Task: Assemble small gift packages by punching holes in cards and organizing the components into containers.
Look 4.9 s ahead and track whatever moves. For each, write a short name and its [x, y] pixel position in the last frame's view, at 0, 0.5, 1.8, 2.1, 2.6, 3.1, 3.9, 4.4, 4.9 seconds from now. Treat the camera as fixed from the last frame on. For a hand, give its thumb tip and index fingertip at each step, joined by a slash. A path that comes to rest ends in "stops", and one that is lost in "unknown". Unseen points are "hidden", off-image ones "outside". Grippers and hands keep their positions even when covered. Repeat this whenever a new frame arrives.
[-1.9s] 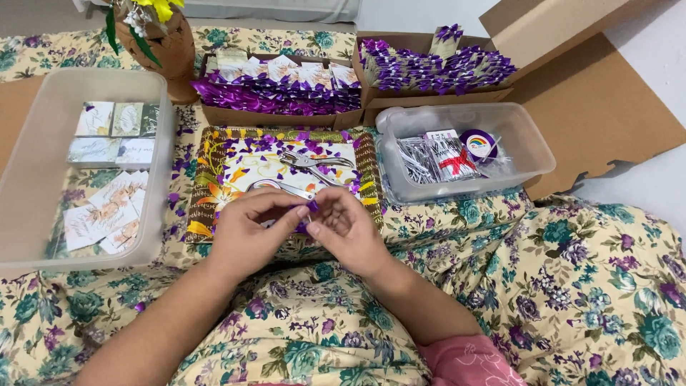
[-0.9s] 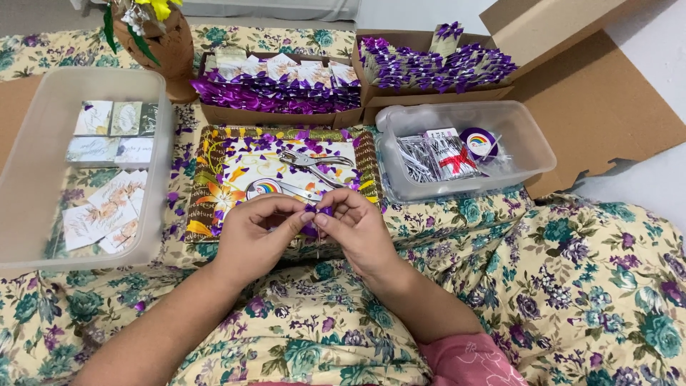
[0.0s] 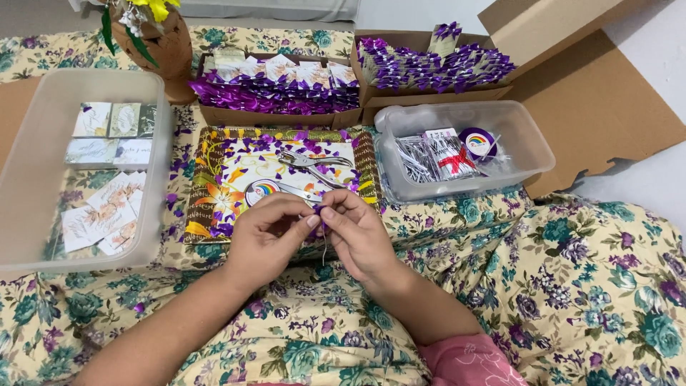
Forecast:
purple ribbon bow with silver twist tie: [319, 217] [316, 215] [321, 219] [317, 217] [314, 219] [308, 215] [302, 213] [303, 215] [311, 222]
left hand: [315, 218]/[317, 214] [310, 214]/[310, 212] [318, 223]/[315, 212] [311, 211]/[310, 203] [308, 217]/[310, 207] [300, 203]/[304, 203] [291, 206]/[301, 201] [295, 204]/[298, 202] [305, 209]/[310, 202]
right hand: [324, 209]/[323, 205] [325, 209]/[326, 203] [329, 216]/[332, 191] [316, 226]/[319, 205] [319, 222]/[318, 215] [310, 222]/[310, 219] [307, 227]/[307, 223] [310, 224]/[303, 221] [313, 219]/[310, 211]

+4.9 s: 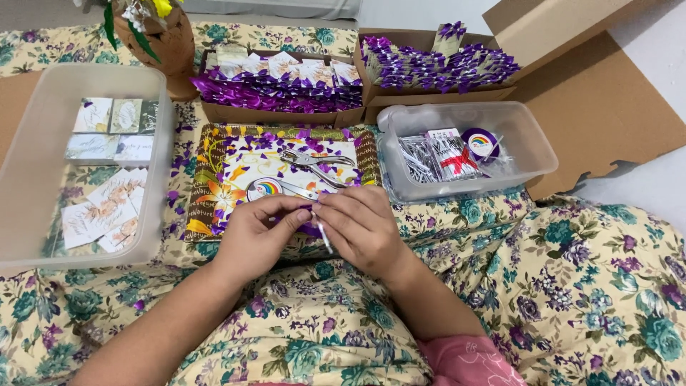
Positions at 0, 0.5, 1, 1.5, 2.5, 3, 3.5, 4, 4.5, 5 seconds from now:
purple ribbon bow with silver twist tie: [312, 222] [326, 223] [325, 228] [331, 228] [318, 219] [308, 211] [317, 218] stops
left hand: [307, 208]/[312, 202] [315, 225]/[319, 217] [313, 228]/[319, 222] [317, 229]/[324, 221] [308, 217]/[311, 212] [299, 207]/[302, 206] [310, 215]/[311, 208] [307, 217]/[311, 216] [310, 213]/[314, 212] [306, 206]/[313, 208]
right hand: [315, 219]/[311, 211] [335, 208]/[332, 194] [348, 235]/[334, 258] [339, 217]/[321, 215] [319, 219]/[316, 220] [307, 227]/[312, 229] [320, 216]/[322, 209] [317, 216]/[318, 218] [315, 217]/[319, 218] [322, 213]/[322, 213]

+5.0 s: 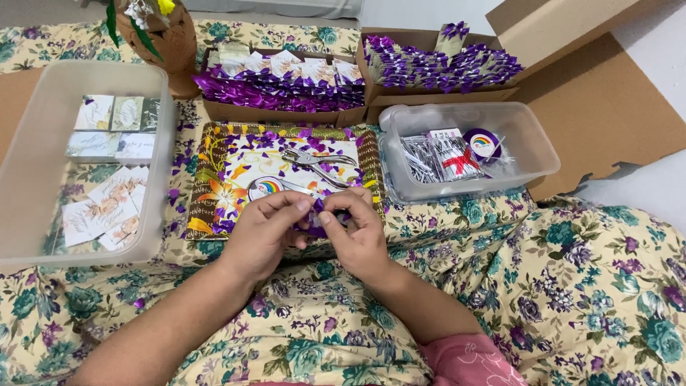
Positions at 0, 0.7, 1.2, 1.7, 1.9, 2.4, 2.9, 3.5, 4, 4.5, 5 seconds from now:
purple ribbon bow with silver twist tie: [315, 216] [320, 214] [317, 215] [321, 211] [319, 216] [315, 212] [311, 216] [312, 212] [315, 214] [317, 213] [331, 225]
left hand: [309, 204]/[316, 206] [315, 213]/[317, 211] [308, 207]/[310, 204] [315, 208]/[318, 203] [318, 210]/[320, 207] [302, 203]/[317, 199] [303, 198]/[304, 197] [303, 200]/[311, 191] [303, 197]/[304, 196] [309, 207]/[316, 201] [323, 230]/[332, 221]
right hand: [325, 211]/[325, 212] [328, 216]/[327, 218] [338, 211]/[327, 210] [312, 220]/[317, 220] [316, 222]/[314, 216] [316, 218]/[321, 215] [315, 213]/[316, 213] [316, 216]/[314, 220] [330, 213]/[320, 208] [316, 228]/[316, 219] [334, 214]/[337, 209]

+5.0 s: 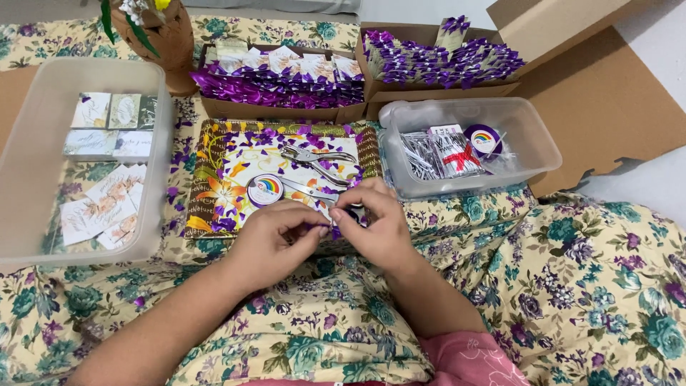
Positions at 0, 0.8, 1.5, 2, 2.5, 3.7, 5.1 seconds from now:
purple ribbon bow with silver twist tie: [330, 224] [318, 219] [312, 219] [313, 216] [298, 224] [321, 207] [316, 200]
left hand: [321, 229]/[330, 220] [317, 224]/[322, 198] [309, 212]/[312, 205] [300, 203]/[313, 197] [279, 191]/[280, 187] [308, 206]/[310, 203] [114, 214]/[109, 231]
right hand: [333, 212]/[335, 207] [334, 204]/[322, 208] [318, 216]/[315, 215] [318, 221]/[324, 221] [304, 237]/[310, 237] [315, 222]/[322, 224] [333, 181]/[330, 160]

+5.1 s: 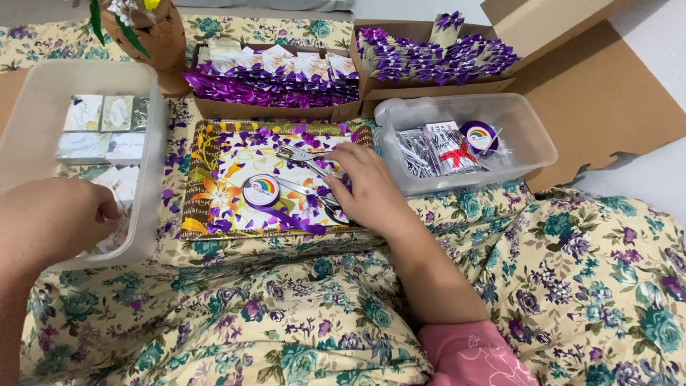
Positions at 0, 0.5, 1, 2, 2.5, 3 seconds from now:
metal hole punch: [310, 158] [318, 161] [332, 166] [338, 170] [335, 174] [324, 182]
small white card with tan leaf print: [120, 199] [112, 212] [102, 217] [286, 161] [285, 168] [272, 169]
left hand: [108, 215]/[103, 232] [105, 212]/[108, 211] [93, 219]/[84, 200] [275, 162]/[266, 150] [280, 178]/[268, 147] [281, 172]/[271, 162]
right hand: [328, 177]/[324, 157] [330, 177]/[329, 150] [344, 181]/[344, 161] [345, 186]/[338, 174] [345, 190]/[338, 173] [342, 197]/[330, 181]

